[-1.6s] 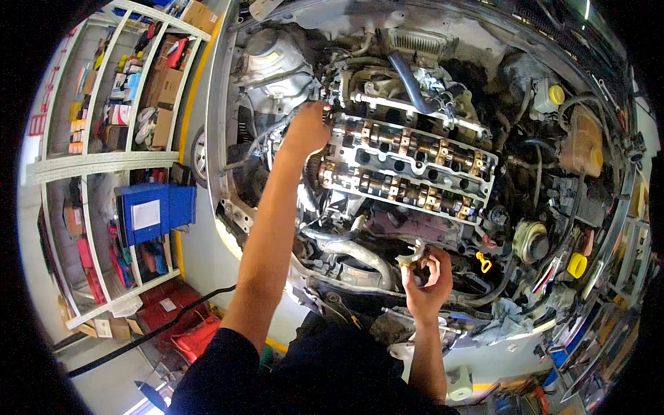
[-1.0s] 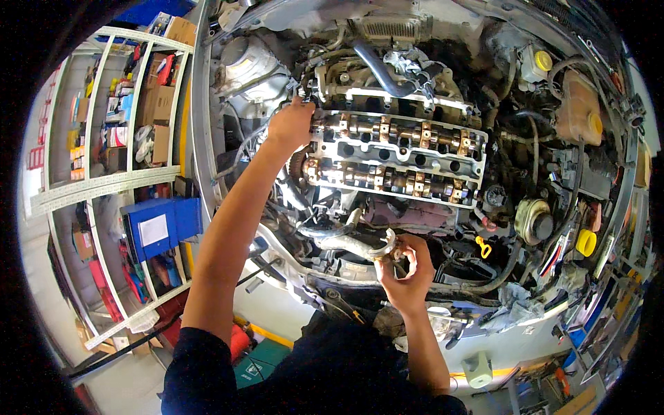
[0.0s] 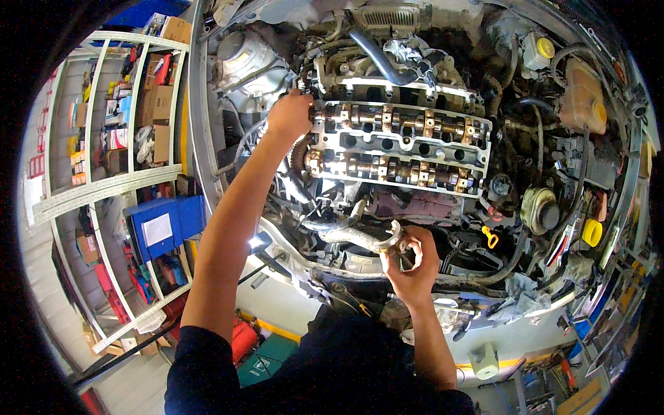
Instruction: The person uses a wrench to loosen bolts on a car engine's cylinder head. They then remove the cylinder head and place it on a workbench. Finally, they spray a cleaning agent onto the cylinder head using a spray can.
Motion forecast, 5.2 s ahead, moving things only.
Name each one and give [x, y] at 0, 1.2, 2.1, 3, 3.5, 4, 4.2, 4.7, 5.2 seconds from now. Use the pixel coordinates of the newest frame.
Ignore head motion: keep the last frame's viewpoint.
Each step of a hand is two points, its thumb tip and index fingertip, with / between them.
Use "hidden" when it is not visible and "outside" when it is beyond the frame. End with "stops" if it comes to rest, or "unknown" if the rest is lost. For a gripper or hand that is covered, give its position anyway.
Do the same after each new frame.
metal camshaft bearing cap: [393, 240] [398, 239] [313, 158] [278, 119] [281, 120] [284, 123] [290, 122] [289, 118] [284, 121]
left hand: [302, 117]/[308, 107] [319, 201]/[311, 190] [340, 238]/[332, 223] [342, 237]/[335, 222] [341, 236]/[335, 220] [342, 236]/[334, 221] [345, 238]/[337, 222] [341, 238]/[335, 222] [336, 238]/[330, 224]
right hand: [388, 252]/[405, 231] [410, 245]/[426, 220] [357, 166]/[359, 137] [323, 124]/[318, 100] [325, 124]/[323, 100] [327, 124]/[324, 102] [326, 125]/[323, 103] [322, 106]/[325, 100] [316, 104]/[331, 101]

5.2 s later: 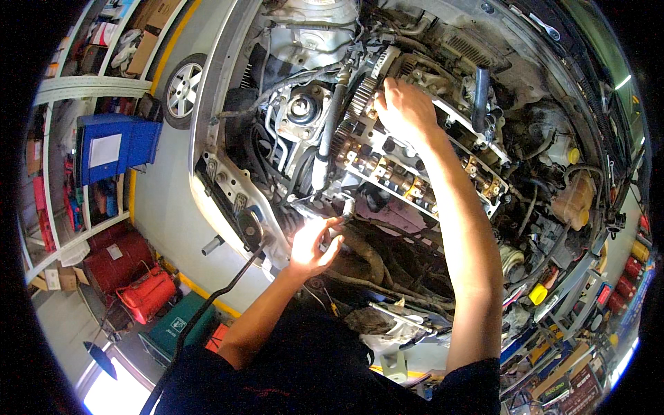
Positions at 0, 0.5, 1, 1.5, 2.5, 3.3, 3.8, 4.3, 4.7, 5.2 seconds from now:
black-handled ratchet wrench with extension: [411, 320] [411, 320] [411, 320] [411, 320] [429, 327] [460, 367] [486, 114] [461, 87] [449, 86] [389, 60]
left hand: [339, 237]/[338, 220] [364, 162]/[362, 150] [358, 100]/[344, 95] [358, 85]/[348, 73] [359, 95]/[351, 88] [355, 295]/[356, 282] [301, 300]/[299, 287] [298, 290]/[296, 280] [336, 257]/[336, 240] [389, 86]/[371, 86]
right hand: [379, 94]/[391, 97] [379, 94]/[392, 104] [422, 304]/[418, 307] [399, 347]/[397, 347] [423, 330]/[434, 325] [446, 369]/[459, 363] [452, 139]/[485, 128] [423, 97]/[459, 102] [417, 65]/[410, 70] [406, 90]/[393, 59]

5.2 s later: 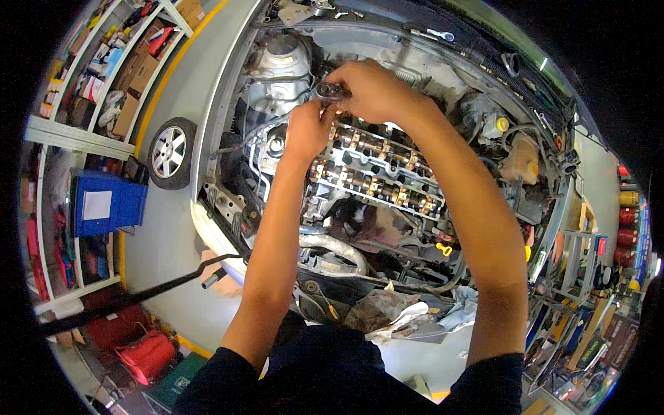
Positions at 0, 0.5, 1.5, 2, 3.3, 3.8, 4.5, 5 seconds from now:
black-handled ratchet wrench with extension: [334, 92] [288, 112] [316, 86] hidden [332, 86] [330, 124] [337, 107] [283, 130]
left hand: [335, 106]/[324, 110] [334, 101]/[328, 94] [333, 102]/[331, 95] [325, 112]/[322, 104] [344, 83]/[339, 85] [337, 88]/[333, 93] [341, 95]/[335, 97] [318, 79]/[317, 77]
right hand: [342, 101]/[332, 87] [302, 109]/[316, 88] [314, 100]/[328, 95] [297, 106]/[299, 98] [466, 175]/[462, 188] [428, 243]/[427, 254] [422, 246]/[422, 256] [412, 243]/[413, 256]

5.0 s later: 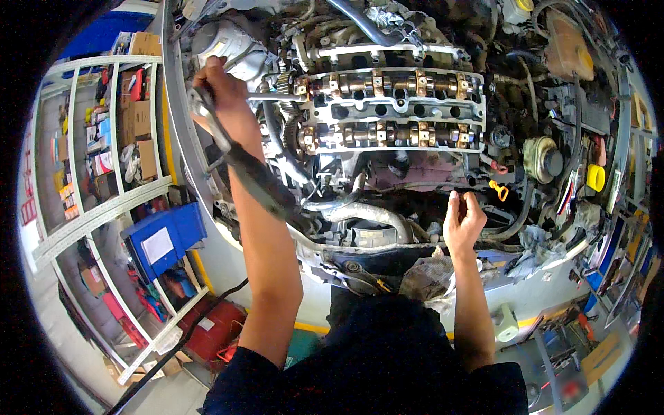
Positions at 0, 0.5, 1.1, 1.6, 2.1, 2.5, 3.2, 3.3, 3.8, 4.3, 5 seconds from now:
black-handled ratchet wrench with extension: [224, 140] [255, 66] [251, 51] [208, 40] [249, 46] [215, 21] [253, 28] [242, 113] [207, 63] [257, 68] [263, 62]
left hand: [225, 63]/[226, 60] [212, 58]/[219, 56] [211, 44]/[209, 43] [207, 62]/[212, 58] [259, 58]/[258, 56] [229, 34]/[231, 33] [255, 30]/[249, 31] [246, 31]/[240, 32] [242, 33]/[236, 33] [252, 33]/[243, 29] [256, 34]/[246, 33]
right hand: [453, 193]/[458, 209] [446, 195]/[453, 210] [446, 198]/[452, 213] [473, 222]/[475, 235] [483, 230]/[484, 241] stops

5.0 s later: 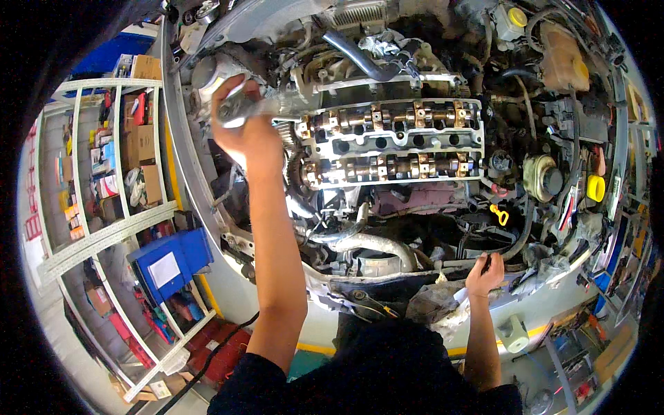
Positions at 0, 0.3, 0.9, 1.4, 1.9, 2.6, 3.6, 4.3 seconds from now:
black-handled ratchet wrench with extension: [261, 106] [254, 73] [201, 113] [235, 81] [228, 171] [296, 146] [270, 102] [274, 75]
left hand: [252, 77]/[243, 76] [265, 79]/[253, 73] [257, 64]/[251, 62] [261, 75]/[252, 72] [248, 86]/[244, 82] [280, 105]/[269, 89] [233, 54]/[236, 68] [234, 41]/[238, 54]
right hand: [486, 253]/[488, 258] [483, 254]/[486, 256] [483, 251]/[485, 255] [483, 251]/[486, 255] [482, 252]/[485, 254] [326, 190]/[322, 149] [309, 113]/[315, 83] [281, 90]/[329, 74]

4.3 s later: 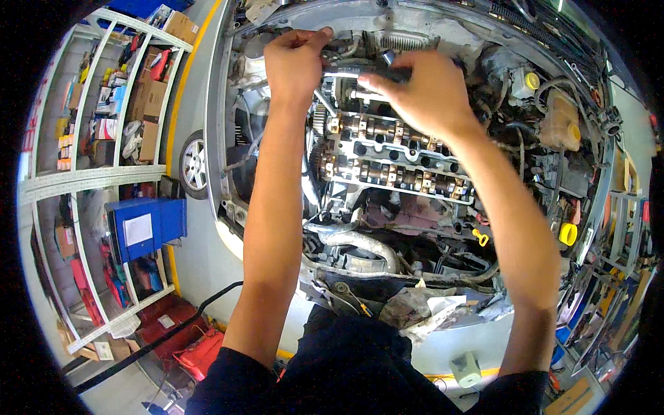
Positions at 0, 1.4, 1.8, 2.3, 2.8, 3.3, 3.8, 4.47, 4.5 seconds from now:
black-handled ratchet wrench with extension: [351, 71] [348, 65] [356, 66] [350, 71] [353, 93] [355, 99] [341, 104] [350, 94] [351, 96]
left hand: [327, 31]/[322, 42] [324, 41]/[319, 50] [318, 40]/[319, 43] [302, 54]/[313, 59] [309, 69]/[320, 77] [318, 69]/[328, 82] [302, 75]/[312, 77] [310, 68]/[322, 85] [312, 67]/[323, 84]
right hand: [360, 83]/[392, 85] [364, 74]/[394, 66] [368, 75]/[399, 66] [369, 85]/[400, 64] [372, 110]/[399, 95] [377, 107]/[405, 93] [344, 124]/[373, 122] [367, 108]/[390, 86] [366, 112]/[389, 93]

